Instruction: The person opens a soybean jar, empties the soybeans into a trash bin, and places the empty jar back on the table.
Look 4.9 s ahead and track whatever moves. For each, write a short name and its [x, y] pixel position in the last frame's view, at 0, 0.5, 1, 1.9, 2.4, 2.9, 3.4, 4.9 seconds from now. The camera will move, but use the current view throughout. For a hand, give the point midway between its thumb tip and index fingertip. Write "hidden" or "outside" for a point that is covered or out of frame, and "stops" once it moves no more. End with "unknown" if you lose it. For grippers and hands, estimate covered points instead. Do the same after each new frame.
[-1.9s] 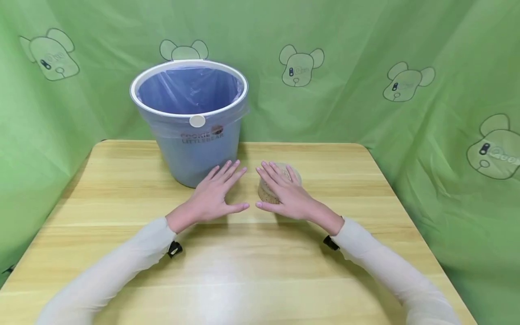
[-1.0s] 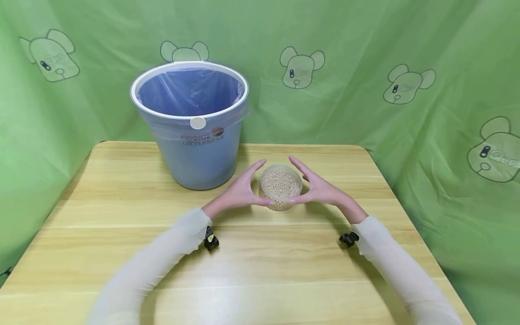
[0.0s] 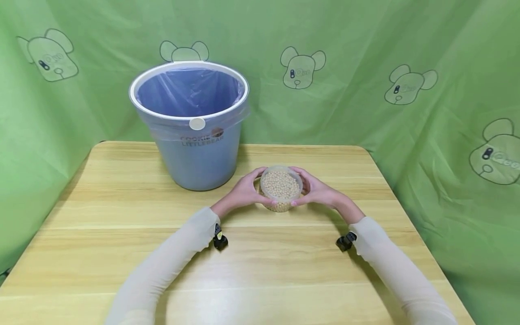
clear plastic soybean jar: [281, 190] [281, 189] [279, 163] [279, 148] [274, 150] [272, 155] [270, 152] [269, 162]
round translucent jar lid: [281, 183] [281, 183] [279, 156] [278, 140] [275, 141] [271, 146] [270, 143] [267, 154]
left hand: [285, 185] [285, 184] [282, 157] [277, 144] [279, 144] [279, 146] [277, 143] [289, 156]
right hand: [302, 185] [302, 185] [301, 157] [299, 144] [293, 151] [287, 155] [285, 152] [282, 161]

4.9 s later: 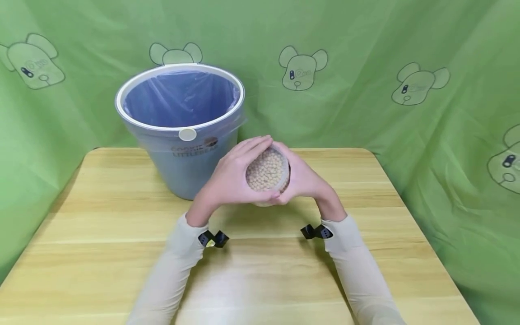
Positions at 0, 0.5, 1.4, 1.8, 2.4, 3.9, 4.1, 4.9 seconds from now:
clear plastic soybean jar: [265, 175] [265, 172] [269, 163] [268, 170] [268, 163] [307, 138] [305, 138] [295, 142]
round translucent jar lid: [262, 167] [264, 164] [269, 156] [265, 164] [267, 156] [258, 188] [255, 200] [246, 212]
left hand: [288, 166] [286, 158] [281, 153] [278, 161] [279, 152] [271, 187] [268, 196] [262, 206]
right hand: [280, 170] [280, 167] [285, 159] [284, 166] [284, 161] [323, 137] [322, 137] unknown

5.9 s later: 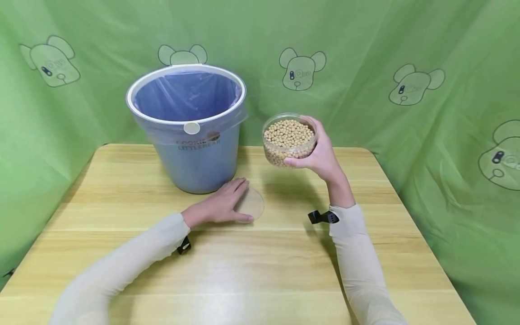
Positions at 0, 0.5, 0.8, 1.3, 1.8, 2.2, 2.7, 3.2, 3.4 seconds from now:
clear plastic soybean jar: [289, 140] [293, 140] [294, 141] [292, 142] [295, 134] [284, 95] [268, 77] [261, 69] [257, 67]
left hand: [263, 198] [257, 146] [205, 111] [198, 121] stops
right hand: [306, 139] [309, 139] [310, 139] [309, 140] [311, 131] [301, 90] [285, 71] [279, 66] [275, 65]

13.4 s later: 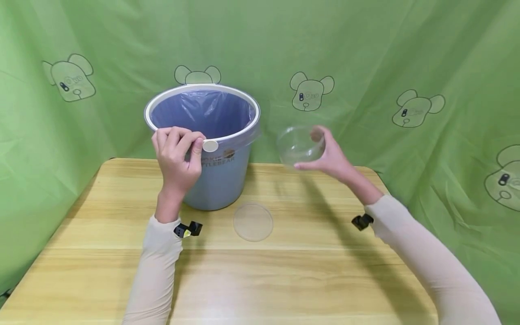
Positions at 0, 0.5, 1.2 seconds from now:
clear plastic soybean jar: [301, 148] [293, 193] [289, 200]
right hand: [317, 146] [310, 187] [307, 201]

